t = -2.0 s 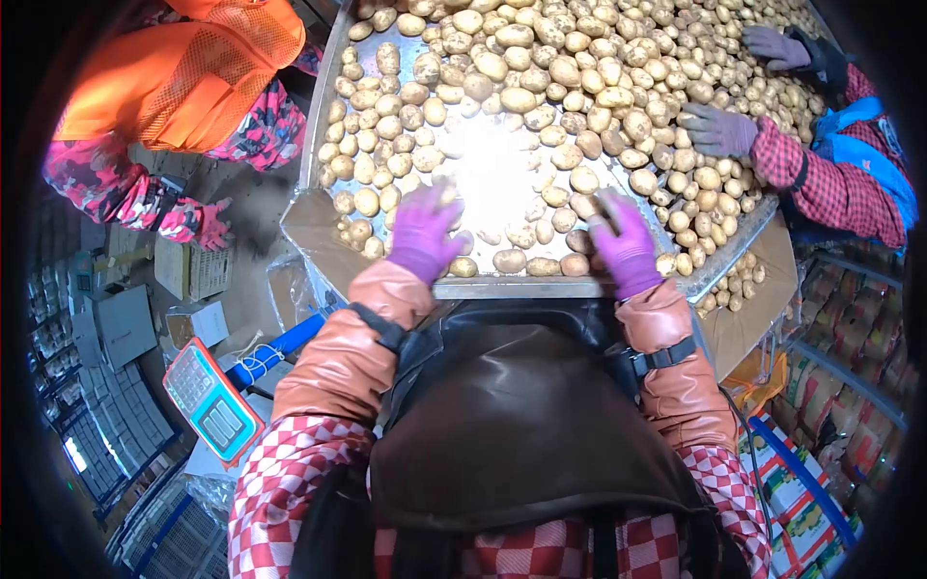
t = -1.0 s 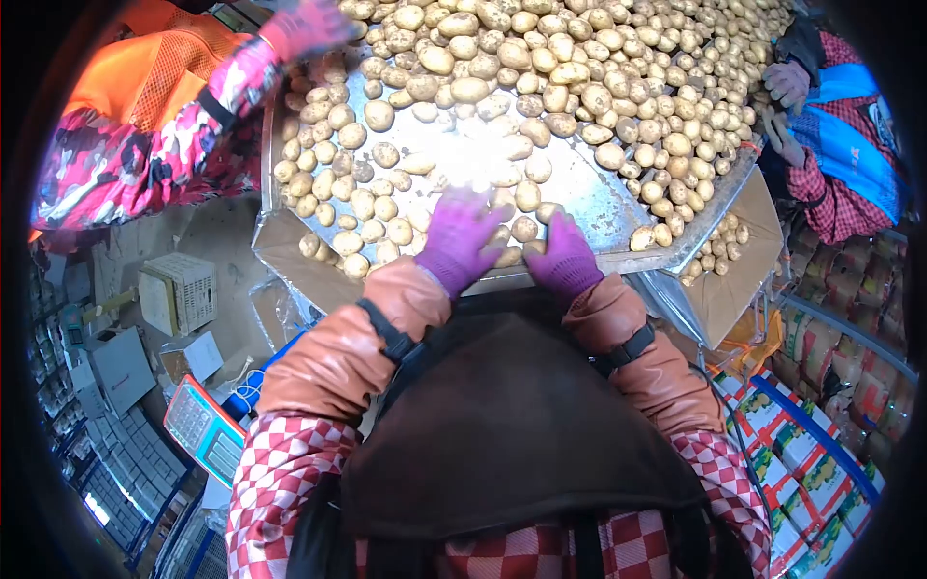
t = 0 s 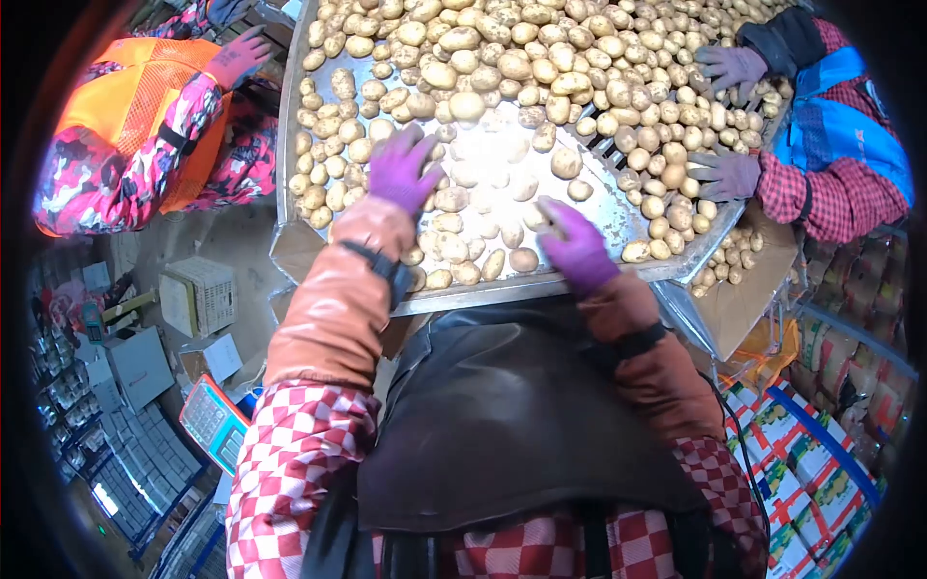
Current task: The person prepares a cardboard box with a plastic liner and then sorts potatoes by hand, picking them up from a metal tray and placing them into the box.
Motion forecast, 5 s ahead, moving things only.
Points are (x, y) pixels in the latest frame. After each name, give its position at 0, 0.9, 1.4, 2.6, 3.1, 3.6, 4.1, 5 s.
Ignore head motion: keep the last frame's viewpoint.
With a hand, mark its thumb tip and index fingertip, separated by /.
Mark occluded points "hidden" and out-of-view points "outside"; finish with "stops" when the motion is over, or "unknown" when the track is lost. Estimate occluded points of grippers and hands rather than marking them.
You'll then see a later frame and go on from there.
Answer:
pale yellow potato: hidden hidden (513, 223) (747, 293) hidden hidden hidden hidden
left hand: (439, 171)/(435, 135) (442, 227)/(449, 191) (504, 223)/(490, 195) (510, 171)/(507, 142) (479, 269)/(492, 224) (489, 256)/(496, 225) (418, 207)/(401, 178) (370, 175)/(373, 155)
right hand: (539, 233)/(543, 201) (489, 258)/(493, 232) (532, 218)/(509, 206) (729, 287)/(721, 264) (610, 186)/(620, 160) (685, 211)/(683, 197) (493, 261)/(501, 218) (504, 253)/(499, 219)

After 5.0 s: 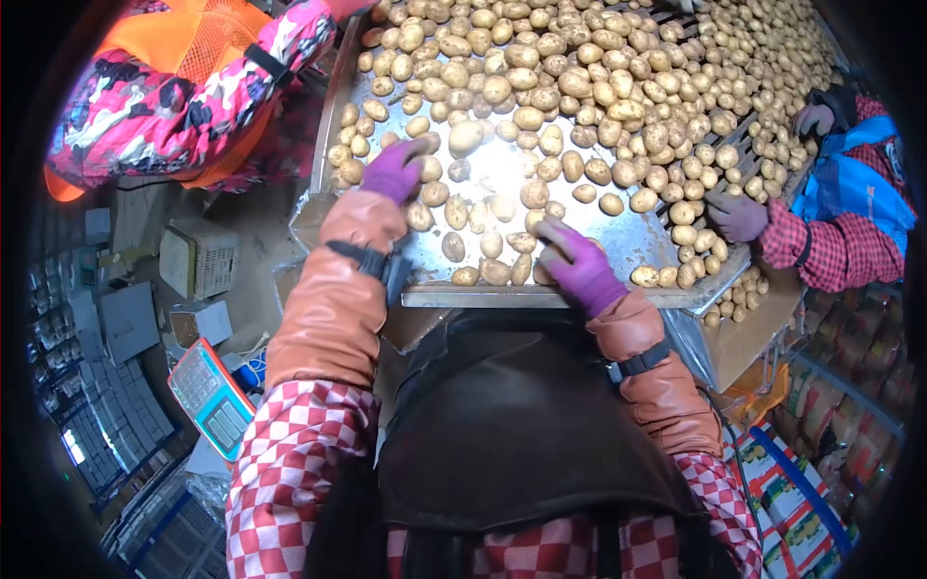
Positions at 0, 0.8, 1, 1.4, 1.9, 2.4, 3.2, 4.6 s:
small yellow potato: hidden (492, 161) (498, 147) (573, 234) (689, 314) (690, 396) hidden hidden
left hand: (420, 161)/(425, 142) (486, 193)/(485, 184) (495, 182)/(492, 179) (556, 117)/(541, 78) (491, 222)/(493, 200) (538, 268)/(559, 238) (449, 237)/(446, 210) (531, 207)/(520, 183)
right hand: (546, 259)/(545, 226) (565, 249)/(560, 226) (574, 243)/(565, 222) (603, 226)/(576, 211) (704, 293)/(693, 277) (696, 384)/(690, 371) (642, 221)/(632, 207) (588, 215)/(565, 194)

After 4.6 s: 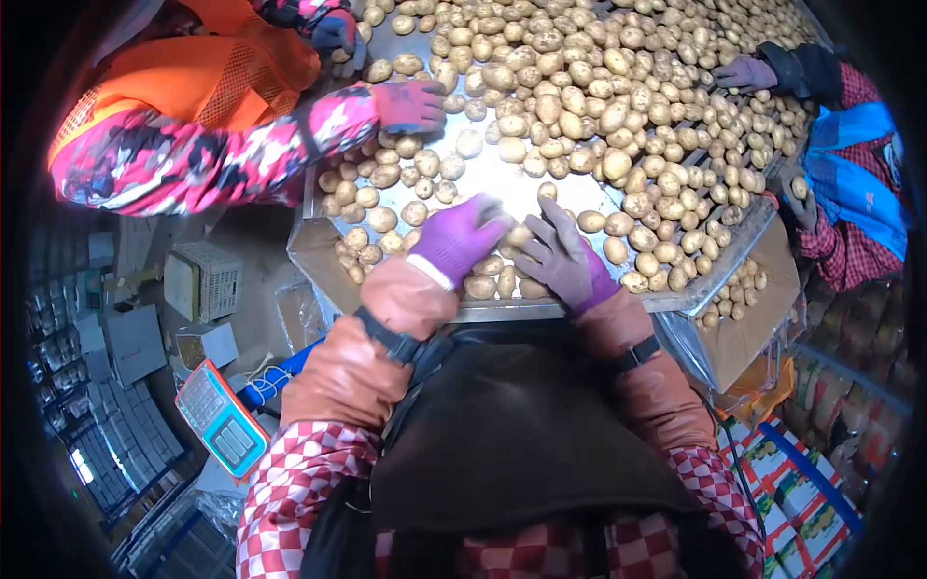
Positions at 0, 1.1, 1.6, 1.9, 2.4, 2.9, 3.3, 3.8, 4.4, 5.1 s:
left hand: (507, 225)/(497, 202) (431, 265)/(425, 243) (490, 197)/(486, 180) (512, 203)/(494, 188) (458, 225)/(459, 205) (461, 162)/(434, 131) (426, 257)/(408, 226) (419, 238)/(418, 219) (442, 112)/(428, 95) (454, 172)/(452, 140)
right hand: (565, 228)/(542, 209) (638, 247)/(636, 218) (541, 263)/(533, 242) (569, 253)/(550, 240) (696, 343)/(685, 326) (683, 440)/(689, 437) (677, 300)/(667, 280) (573, 279)/(590, 233) (580, 259)/(577, 232) (556, 235)/(547, 207)

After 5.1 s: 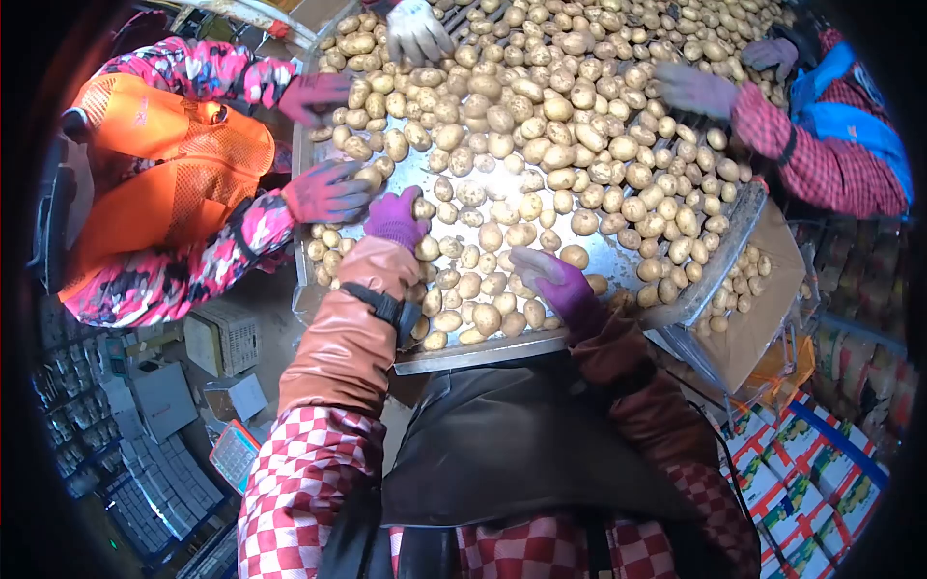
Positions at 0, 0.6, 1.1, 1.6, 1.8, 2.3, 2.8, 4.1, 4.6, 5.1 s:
large blemished potato: hidden (531, 305) (634, 317) hidden hidden hidden hidden hidden hidden hidden
round yellow potato: (423, 208) (544, 279) (665, 294) hidden hidden hidden hidden hidden hidden hidden
left hand: (425, 224)/(418, 192) (543, 269)/(530, 245) (457, 289)/(455, 249) (471, 312)/(478, 276) (426, 308)/(414, 277) (448, 329)/(435, 297) (394, 195)/(380, 172) (498, 254)/(482, 221) (466, 332)/(465, 296) (414, 316)/(398, 290)
right hand: (526, 278)/(515, 250) (554, 254)/(517, 244) (677, 286)/(658, 297) (628, 273)/(605, 255) (594, 265)/(596, 239) (471, 308)/(462, 272) (462, 333)/(450, 296) (538, 292)/(515, 277) (753, 324)/(723, 283) (594, 267)/(583, 245)

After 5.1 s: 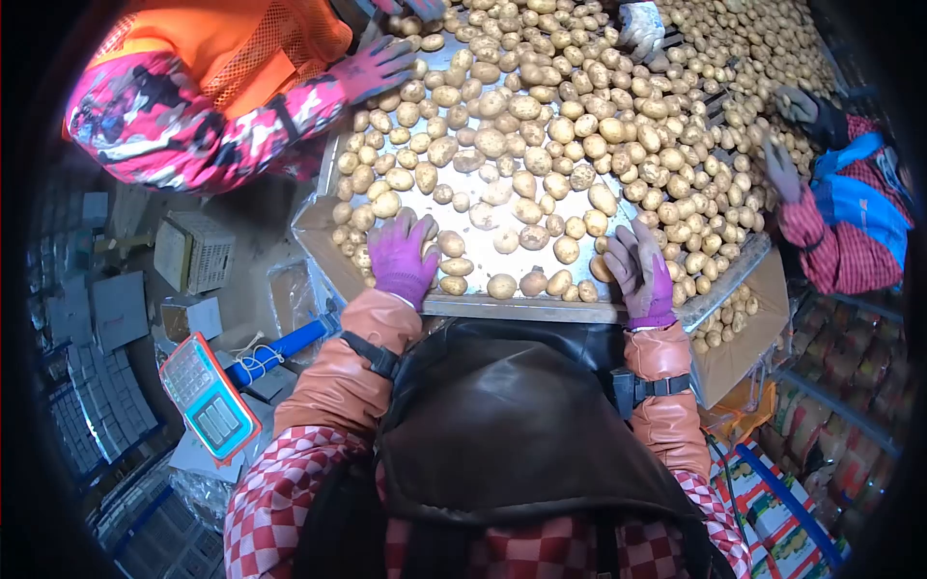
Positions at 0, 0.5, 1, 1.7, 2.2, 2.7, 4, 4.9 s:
oblong tan potato: hidden hidden hidden (574, 253) (654, 289) (708, 317) hidden hidden
left hand: (445, 251)/(438, 219) (420, 243)/(416, 225) (481, 183)/(470, 169) (478, 184)/(470, 146) (571, 236)/(575, 219) (493, 189)/(491, 149) (485, 259)/(484, 230) (511, 199)/(509, 164)
right hand: (644, 243)/(630, 225) (608, 234)/(624, 208) (546, 273)/(544, 250) (587, 237)/(565, 222) (571, 252)/(555, 242) (734, 313)/(720, 291) (611, 234)/(611, 218) (531, 268)/(530, 239)

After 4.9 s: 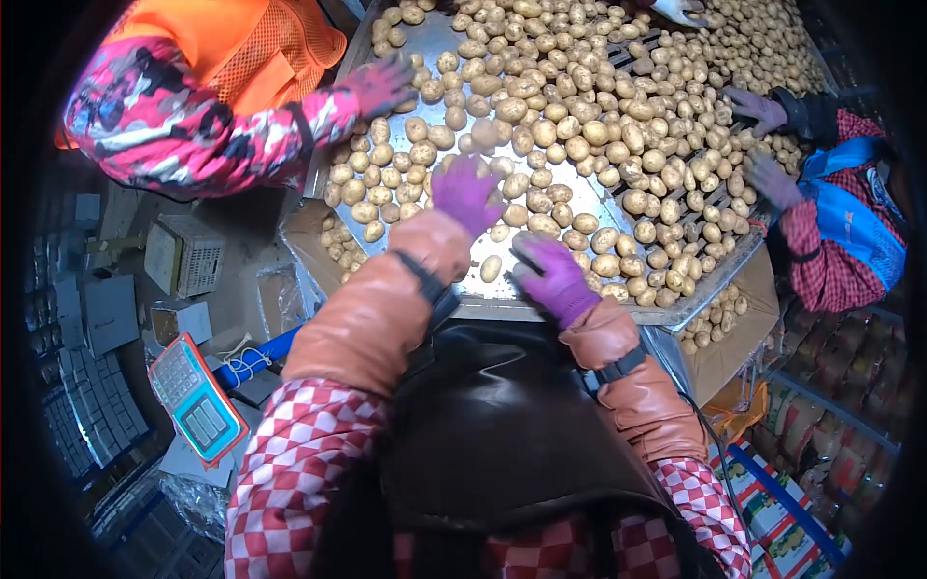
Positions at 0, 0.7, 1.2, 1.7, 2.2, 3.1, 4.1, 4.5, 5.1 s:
small yellow potato: hidden hidden (473, 202) (738, 338) hidden hidden hidden hidden hidden
left hand: (500, 204)/(499, 171) (454, 233)/(456, 209) (479, 228)/(483, 191) (472, 235)/(472, 203) (439, 256)/(439, 230) (444, 286)/(452, 269) (508, 181)/(501, 159) (561, 206)/(562, 184) (471, 232)/(472, 213)
right hand: (518, 272)/(517, 243) (562, 272)/(584, 237) (571, 280)/(566, 253) (737, 349)/(718, 321) (566, 266)/(573, 236) (557, 259)/(561, 232) (675, 279)/(650, 254) (656, 282)/(638, 254) (719, 298)/(697, 272)

